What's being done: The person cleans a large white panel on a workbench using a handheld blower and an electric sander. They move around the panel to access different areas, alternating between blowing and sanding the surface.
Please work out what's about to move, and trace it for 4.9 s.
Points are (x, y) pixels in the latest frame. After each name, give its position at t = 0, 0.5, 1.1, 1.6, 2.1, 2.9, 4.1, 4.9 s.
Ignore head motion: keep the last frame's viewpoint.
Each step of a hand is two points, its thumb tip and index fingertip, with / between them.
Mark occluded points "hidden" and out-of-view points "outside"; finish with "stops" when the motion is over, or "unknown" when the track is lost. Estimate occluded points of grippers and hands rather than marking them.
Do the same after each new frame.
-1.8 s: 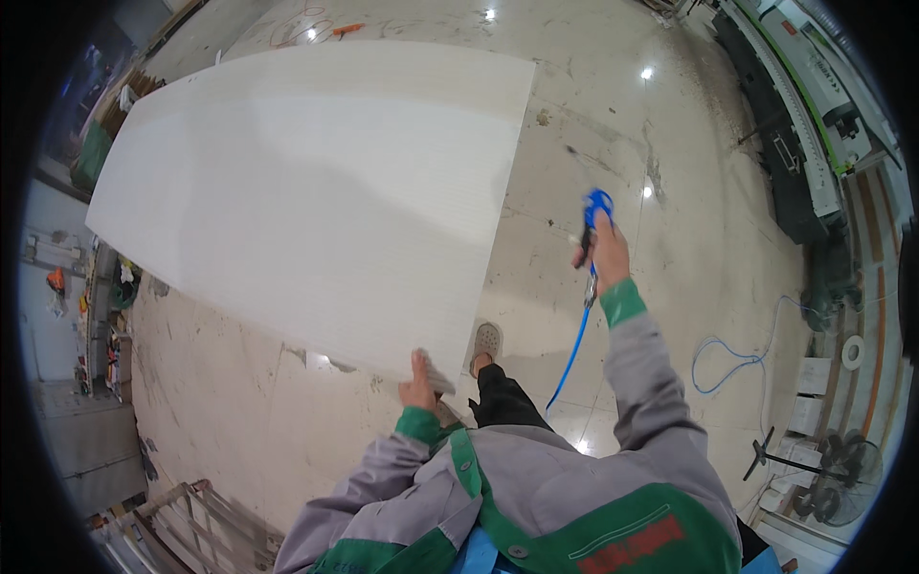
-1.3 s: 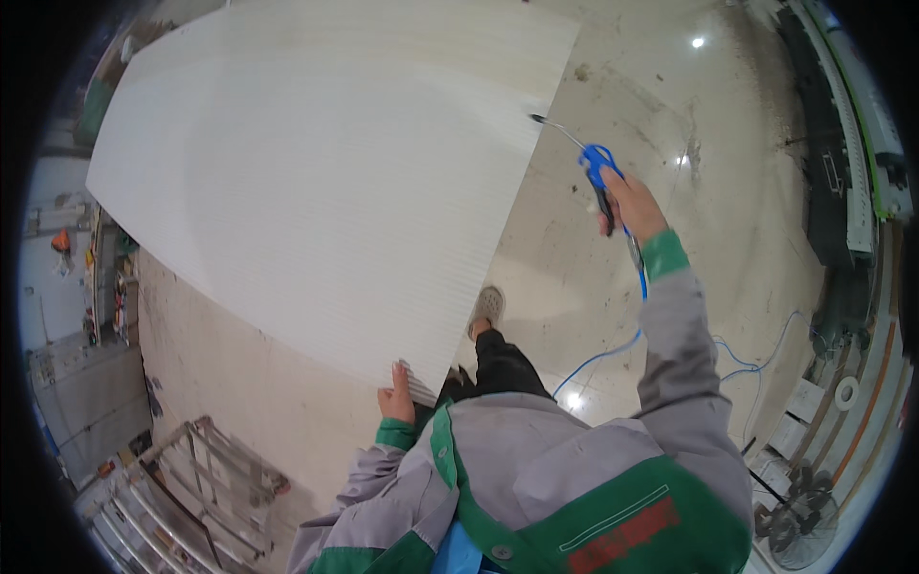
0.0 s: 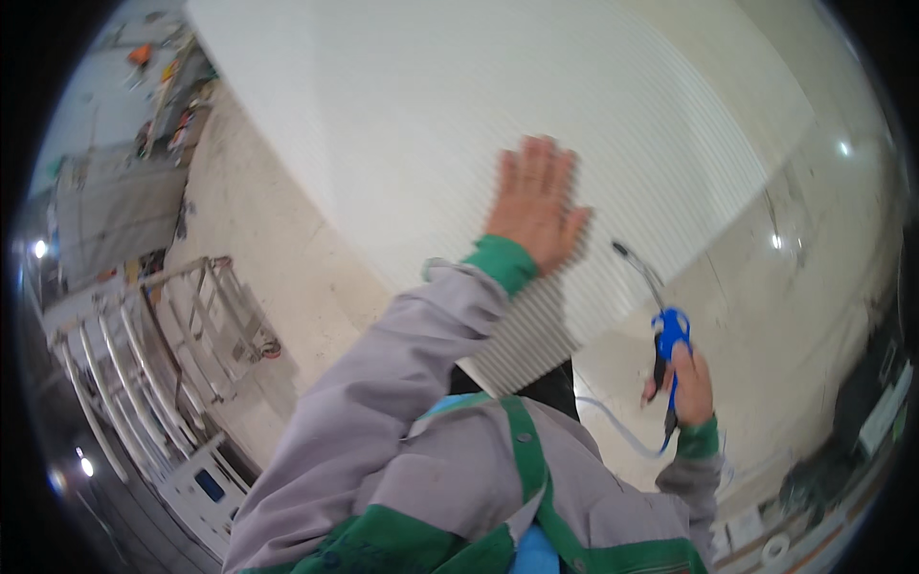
blue air blow gun with hose: (671, 333) (563, 399) (439, 246) (352, 103) (271, 89) (331, 78) (307, 65) (274, 73)
left hand: (581, 209)/(563, 153) (489, 283)/(480, 226) (318, 368)/(321, 379) (314, 297)/(317, 301) (255, 237)/(260, 244) (219, 88)/(234, 95) (238, 43)/(238, 66) (231, 52)/(251, 64)
right hand: (683, 340)/(660, 351) (566, 405)/(547, 407) (450, 237)/(434, 249) (356, 93)/(344, 112) (272, 80)/(273, 100) (340, 69)/(335, 95) (304, 65)/(308, 82) (271, 64)/(284, 74)

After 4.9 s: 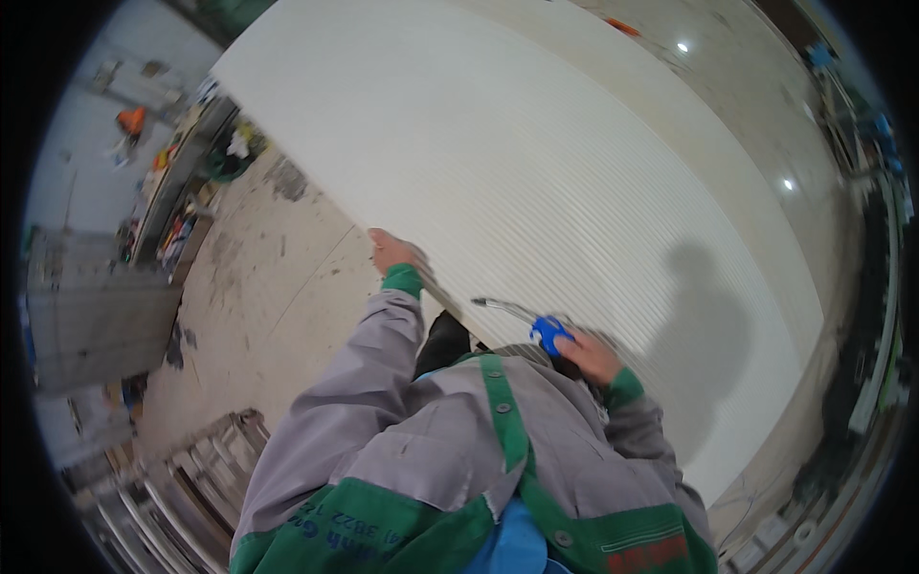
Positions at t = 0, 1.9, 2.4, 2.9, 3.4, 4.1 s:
blue air blow gun with hose: (550, 334) (300, 117) (275, 91) (393, 27) (260, 62) (241, 86)
left hand: (373, 224)/(389, 243) (274, 243)/(277, 257) (239, 126)/(255, 139) (230, 79)/(225, 95) (225, 80)/(231, 83) (229, 67)/(233, 81)
right hand: (562, 330)/(555, 334) (302, 109)/(304, 129) (280, 79)/(282, 93) (404, 20)/(392, 21) (262, 54)/(262, 68) (234, 87)/(239, 97)

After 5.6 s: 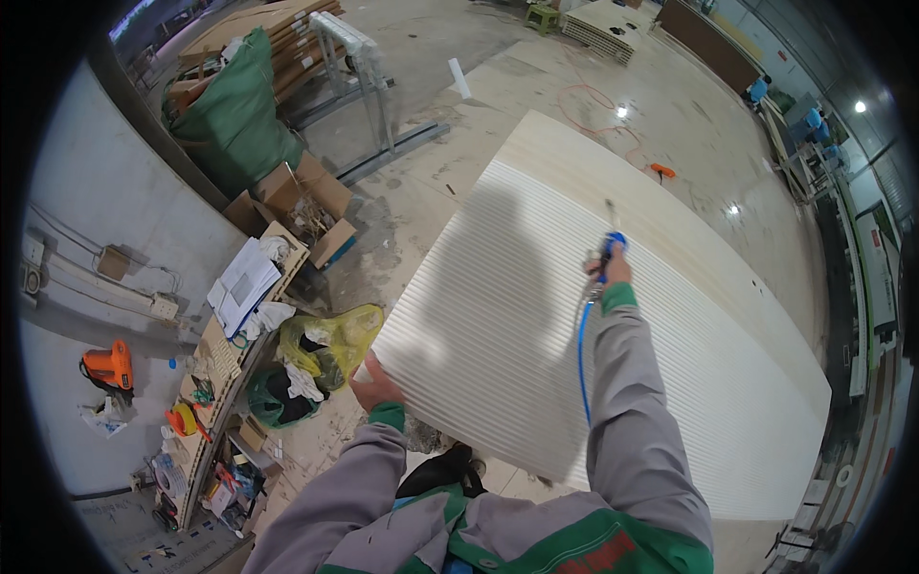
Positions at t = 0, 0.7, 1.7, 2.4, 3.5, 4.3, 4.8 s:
blue air blow gun with hose: (612, 248) (578, 498) (696, 515) (726, 533) (740, 504) (765, 475) (738, 456)
left hand: (370, 351)/(360, 364) (333, 325)/(339, 342) (678, 438)/(692, 402) (736, 456)/(750, 427) (707, 471)/(711, 443) (689, 436)/(678, 413) (693, 436)/(680, 414)
right hand: (621, 240)/(598, 252) (582, 505)/(569, 507) (693, 516)/(678, 516) (731, 537)/(719, 538) (745, 506)/(734, 508) (766, 477)/(759, 481) (741, 462)/(734, 466)

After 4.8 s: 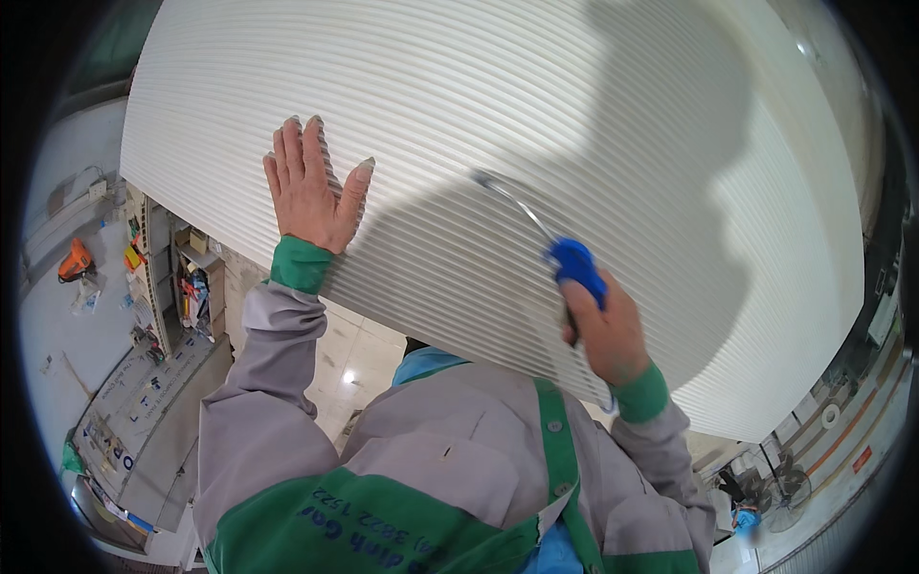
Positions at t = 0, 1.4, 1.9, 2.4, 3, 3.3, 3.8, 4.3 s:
blue air blow gun with hose: (576, 268) (796, 250) (726, 185) (621, 397) (595, 454) (571, 471) (623, 469) (667, 468)
left hand: (370, 169)/(313, 123) (680, 152)/(653, 69) (689, 153)/(661, 72) (626, 242)/(624, 172) (482, 314)/(511, 288) (591, 359)/(626, 349) (678, 394)/(699, 398) (716, 412)/(730, 411)
right hand: (572, 288)/(569, 290) (808, 242)/(797, 234) (737, 188)/(708, 200) (624, 407)/(608, 402) (596, 460)/(582, 450) (571, 476)/(561, 467) (624, 474)/(614, 463) (668, 471)/(662, 462)

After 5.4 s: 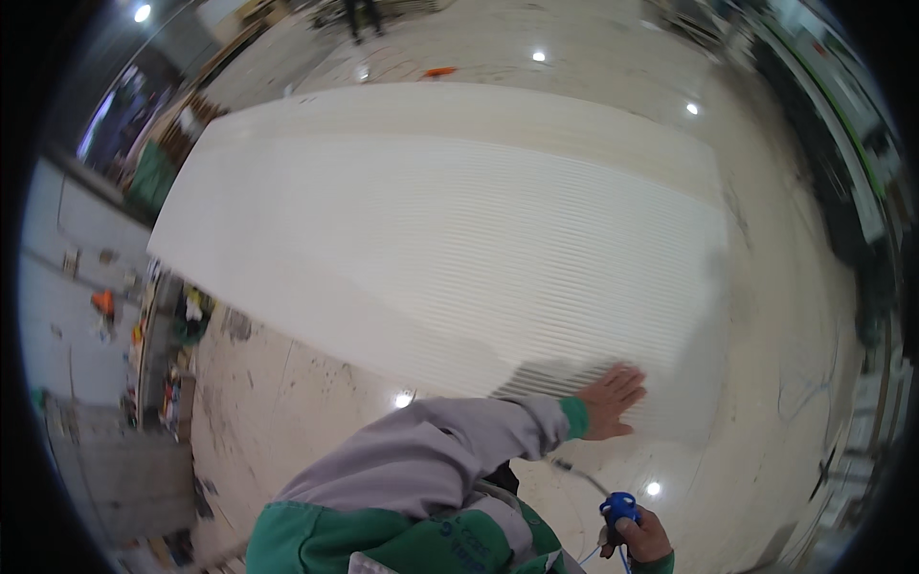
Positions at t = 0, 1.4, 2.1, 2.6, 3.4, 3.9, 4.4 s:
blue air blow gun with hose: (619, 512) (612, 540) (752, 388) (745, 204) (721, 428) (769, 301) (734, 195)
left hand: (631, 428)/(645, 387) (565, 380)/(544, 336) (697, 357)/(684, 313) (720, 310)/(709, 276) (722, 298)/(709, 271) (694, 336)/(666, 314) (691, 345)/(667, 319)
right hand: (629, 521)/(610, 525) (612, 550)/(603, 556) (752, 395)/(744, 406) (746, 199)/(740, 217) (725, 436)/(720, 446) (769, 300)/(760, 315) (733, 190)/(726, 202)

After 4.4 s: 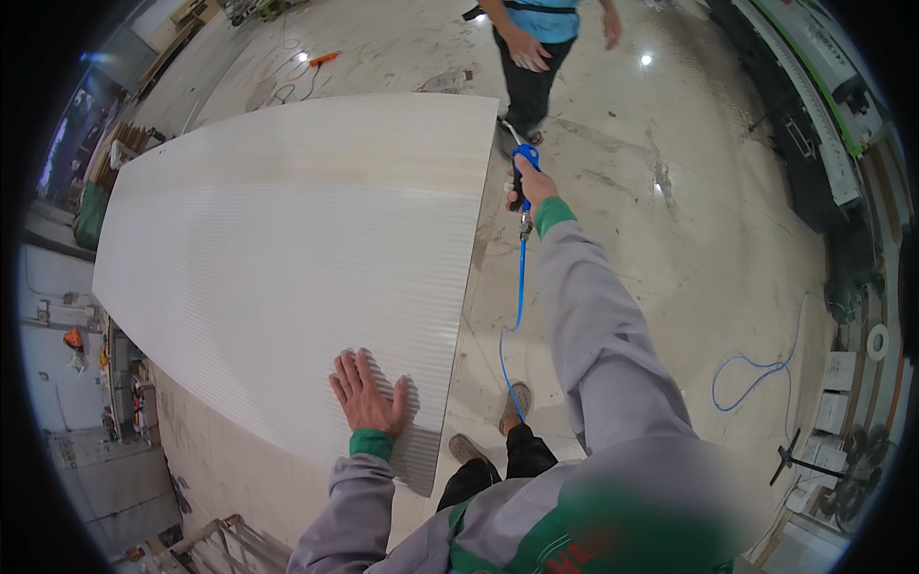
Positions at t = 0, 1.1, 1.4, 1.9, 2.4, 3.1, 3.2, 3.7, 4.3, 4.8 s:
blue air blow gun with hose: (524, 161) (521, 508) (527, 523) (509, 515) (442, 469) (261, 434) (237, 421) (170, 342) (139, 305) (118, 298)
left hand: (399, 382)/(357, 352) (458, 436)/(425, 407) (427, 462)/(402, 435) (359, 413)/(376, 410) (300, 404)/(313, 401) (224, 381)/(206, 364) (220, 381)/(206, 356) unknown
right hand: (519, 155)/(512, 173) (518, 514)/(534, 505) (520, 533)/(527, 524) (503, 526)/(511, 523) (433, 478)/(446, 480) (259, 444)/(274, 450) (234, 427)/(247, 433) (168, 349)/(174, 353) (138, 311)/(143, 315) (117, 303)/(121, 306)

